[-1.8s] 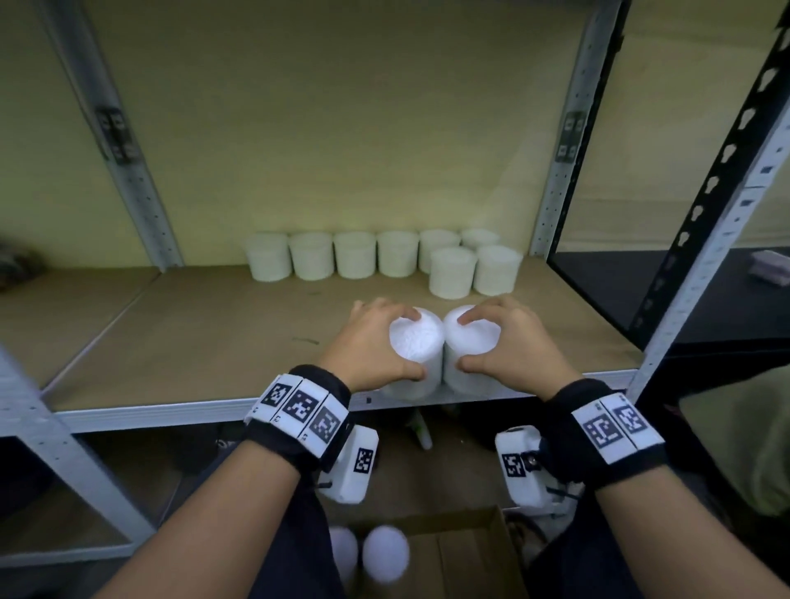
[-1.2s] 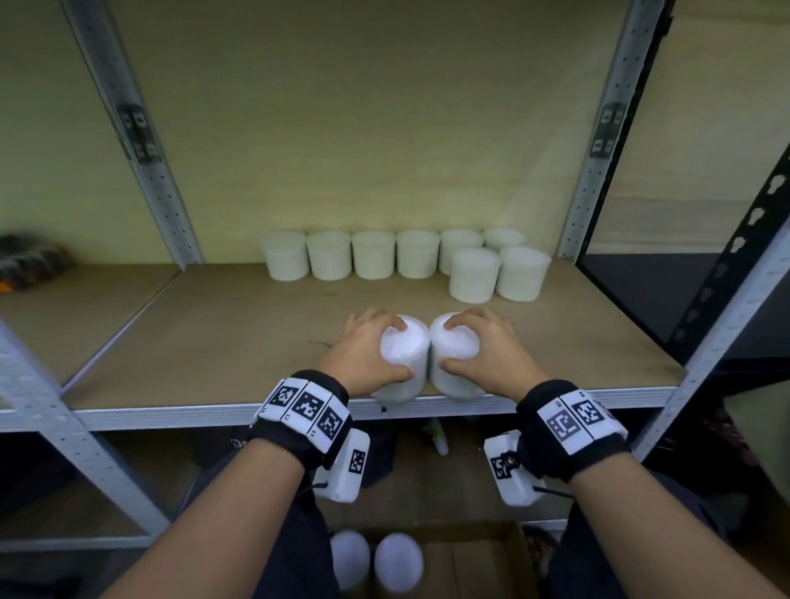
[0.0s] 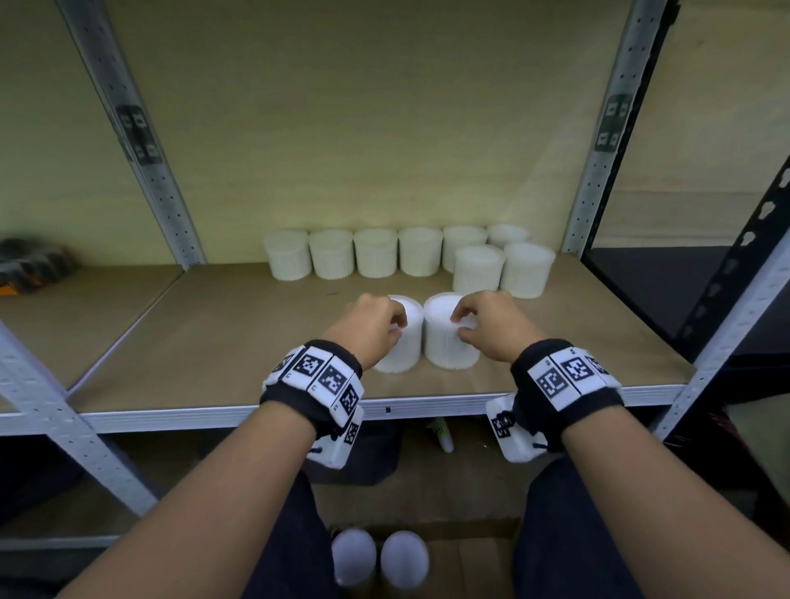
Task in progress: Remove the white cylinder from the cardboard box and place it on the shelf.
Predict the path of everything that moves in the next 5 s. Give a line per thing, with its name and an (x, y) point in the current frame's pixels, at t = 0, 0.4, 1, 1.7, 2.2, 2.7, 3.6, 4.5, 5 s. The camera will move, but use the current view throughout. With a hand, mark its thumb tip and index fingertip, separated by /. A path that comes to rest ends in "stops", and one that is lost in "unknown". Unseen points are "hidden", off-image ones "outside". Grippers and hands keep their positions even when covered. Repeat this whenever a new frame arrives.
white cylindrical tub: (400, 335) (391, 304) (385, 278) stops
white cylindrical tub: (449, 331) (436, 301) (425, 276) stops
white cylindrical tub: (353, 557) (353, 557) (353, 557) (353, 557) (353, 557) (353, 557) (367, 560) (368, 567) (368, 510)
white cylindrical tub: (405, 559) (405, 559) (405, 559) (405, 559) (405, 559) (405, 559) (400, 564) (399, 561) (402, 505)
left hand: (397, 325)/(404, 321) (387, 292)/(394, 289) (382, 264)/(387, 262) (380, 299)/(376, 276) (359, 383)/(354, 363) (356, 491)/(352, 466) (363, 562)/(362, 538) (363, 590)/(365, 537) (362, 554)/(366, 483)
right hand: (462, 327)/(453, 316) (447, 296)/(442, 290) (436, 269)/(429, 265) (422, 286)/(420, 275) (406, 369)/(401, 356) (388, 481)/(386, 469) (388, 594)/(388, 541) (393, 587)/(390, 539) (399, 546)/(385, 482)

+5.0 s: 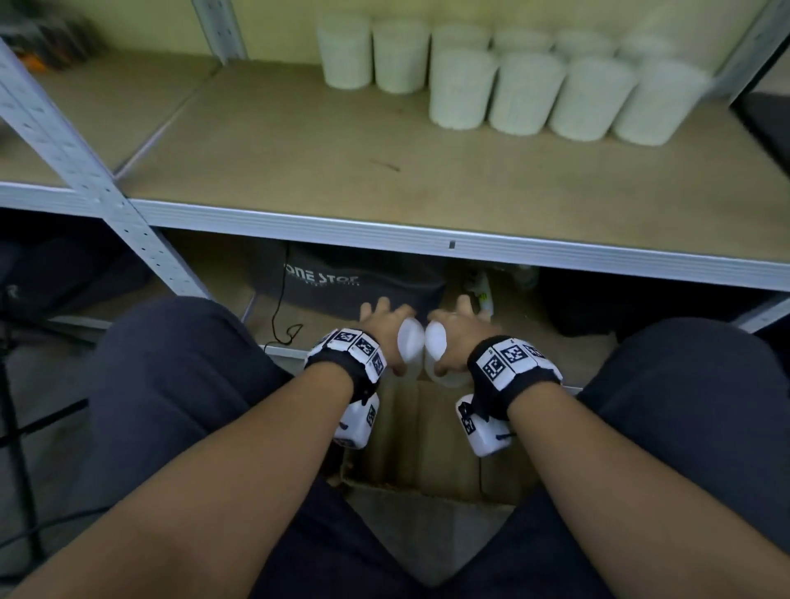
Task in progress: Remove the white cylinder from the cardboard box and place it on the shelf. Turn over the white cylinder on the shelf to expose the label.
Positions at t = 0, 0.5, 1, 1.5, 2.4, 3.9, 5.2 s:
white cylindrical tub: (407, 346) (400, 269) (419, 180) (421, 182) (395, 162) (344, 73) (342, 63)
white cylindrical tub: (441, 348) (470, 271) (488, 182) (481, 189) (460, 169) (390, 82) (402, 73)
left hand: (402, 376)/(411, 320) (406, 296)/(421, 204) (438, 196)/(432, 121) (435, 195)/(431, 146) (385, 140)/(398, 134) (328, 54)/(339, 58) (635, 49)/(623, 29)
right hand: (439, 376)/(430, 322) (464, 301)/(449, 212) (481, 202)/(494, 136) (469, 199)/(489, 140) (478, 165)/(470, 143) (399, 65)/(395, 53) (673, 50)/(681, 56)

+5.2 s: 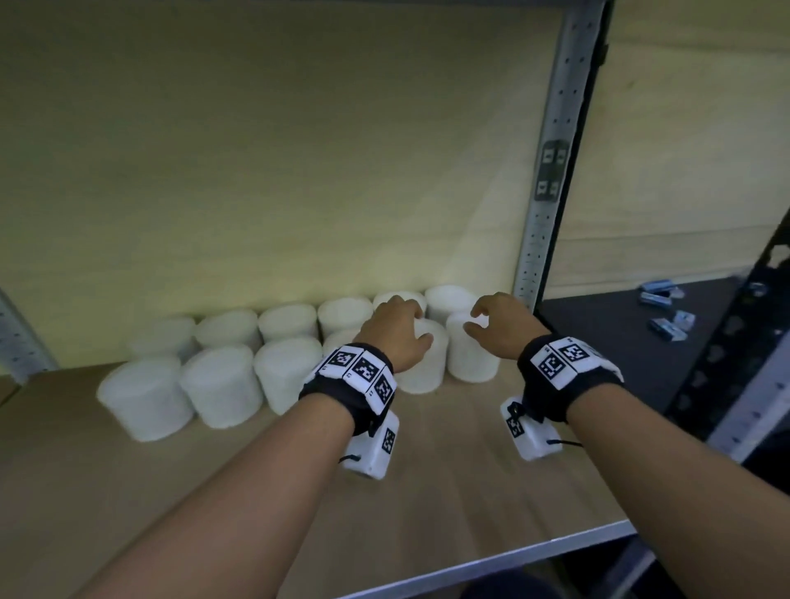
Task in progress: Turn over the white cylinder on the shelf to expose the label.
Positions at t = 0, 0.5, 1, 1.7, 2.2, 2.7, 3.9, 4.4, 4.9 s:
left hand: (432, 334)/(419, 312) (438, 341)/(420, 327) (436, 340)/(420, 326) (437, 340)/(421, 327) (436, 341)/(420, 328) (436, 340)/(421, 327) (436, 340)/(421, 327) (434, 344)/(421, 328) (408, 344)/(431, 332)
right hand: (462, 326)/(473, 320) (460, 333)/(476, 321) (460, 334)/(474, 323) (478, 327)/(463, 319) (457, 331)/(481, 314) (485, 331)/(459, 322) (490, 337)/(459, 322) stops

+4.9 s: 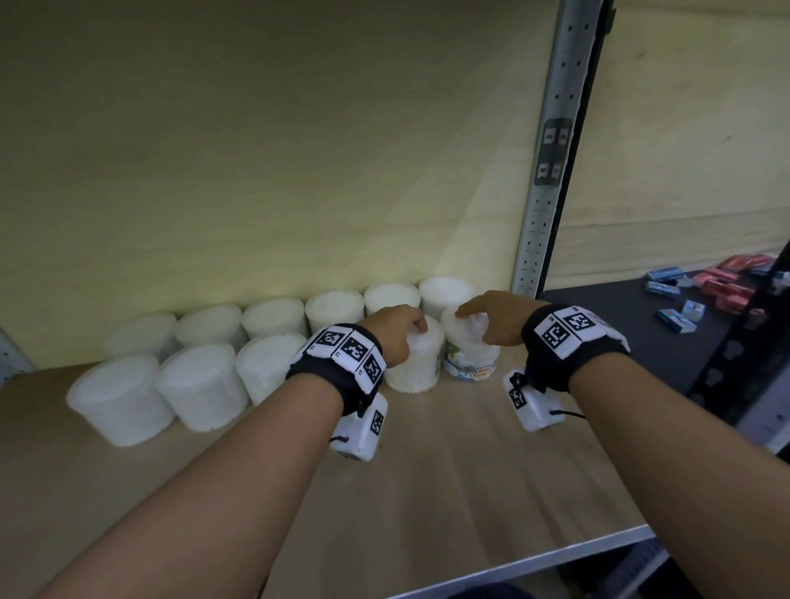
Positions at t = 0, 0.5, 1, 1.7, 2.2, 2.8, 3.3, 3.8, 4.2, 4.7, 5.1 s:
white cylindrical tub: (270, 367) (270, 367) (270, 367) (270, 367) (270, 367) (270, 367) (270, 367) (270, 367) (270, 367) (270, 367) (284, 383)
white cylindrical tub: (335, 346) (335, 346) (335, 346) (335, 346) (335, 346) (335, 346) (335, 346) (335, 346) (335, 346) (335, 346) (349, 363)
white cylindrical tub: (416, 356) (419, 356) (416, 356) (417, 356) (416, 356) (427, 374) (451, 429) (473, 481) (477, 489) (470, 499) (470, 499)
white cylindrical tub: (469, 345) (471, 344) (470, 345) (472, 345) (472, 345) (490, 369) (536, 434) (585, 507) (594, 524) (565, 547) (565, 547)
left hand: (399, 341)/(424, 328) (433, 337)/(407, 321) (399, 338)/(425, 318) (429, 342)/(414, 315) (413, 344)/(425, 319) (429, 365)/(439, 335) (461, 424)/(471, 381) (490, 488)/(499, 434) (499, 496)/(505, 444) (407, 433)/(419, 388) (284, 368)/(284, 339)
right hand: (485, 332)/(458, 309) (486, 331)/(457, 309) (484, 333)/(457, 309) (483, 335)/(456, 310) (486, 334)/(456, 310) (499, 355)/(471, 335) (554, 408)/(508, 368) (595, 464)/(535, 412) (600, 476)/(542, 422) (497, 405)/(477, 372) (349, 349)/(354, 327)

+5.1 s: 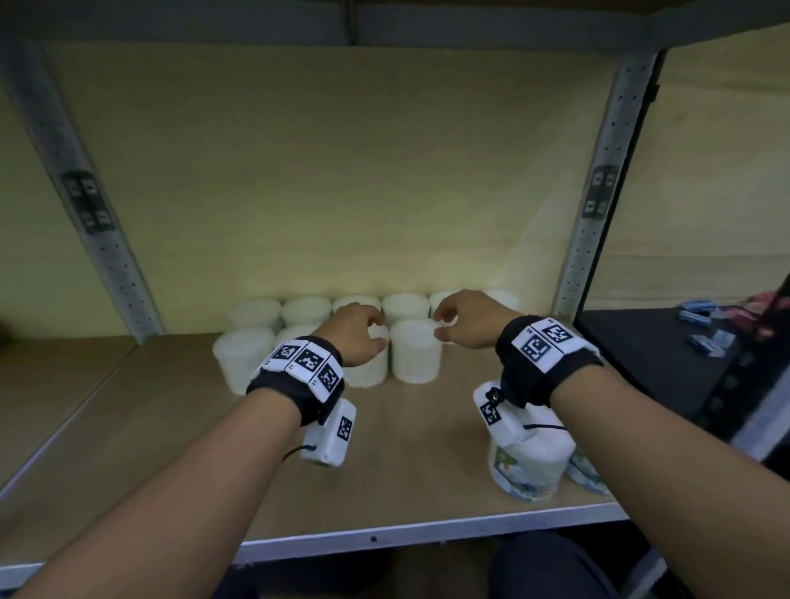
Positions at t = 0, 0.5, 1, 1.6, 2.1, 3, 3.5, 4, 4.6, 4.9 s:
right hand: (436, 330)/(436, 316) (403, 336)/(416, 315) (404, 338)/(417, 318) (422, 333)/(402, 320) (402, 337)/(421, 322) (419, 330)/(397, 319) (397, 335)/(419, 316) (420, 343)/(402, 319) stops

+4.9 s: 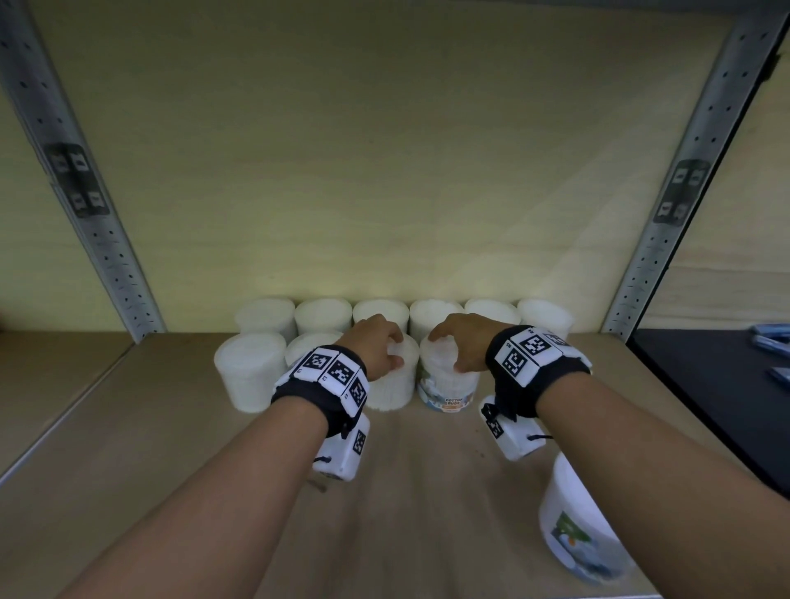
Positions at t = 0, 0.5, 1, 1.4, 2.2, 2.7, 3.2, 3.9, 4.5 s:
white cylindrical tub: (390, 374) (387, 374) (391, 374) (389, 375) (389, 376) (388, 377) (388, 425) (403, 541) (409, 540)
white cylindrical tub: (448, 373) (448, 373) (447, 373) (448, 374) (448, 374) (449, 375) (459, 422) (501, 541) (512, 545)
left hand: (402, 358)/(399, 336) (379, 355)/(407, 341) (405, 353)/(388, 332) (380, 357)/(405, 336) (397, 360)/(401, 333) (393, 366)/(405, 341) (394, 412)/(410, 379) (416, 525)/(434, 472) (392, 481)/(410, 433)
right hand: (457, 362)/(430, 333) (458, 362)/(431, 333) (459, 361)/(432, 332) (458, 362)/(432, 332) (457, 361)/(431, 331) (459, 365)/(432, 335) (466, 415)/(438, 371) (515, 533)/(470, 466) (480, 474)/(454, 430)

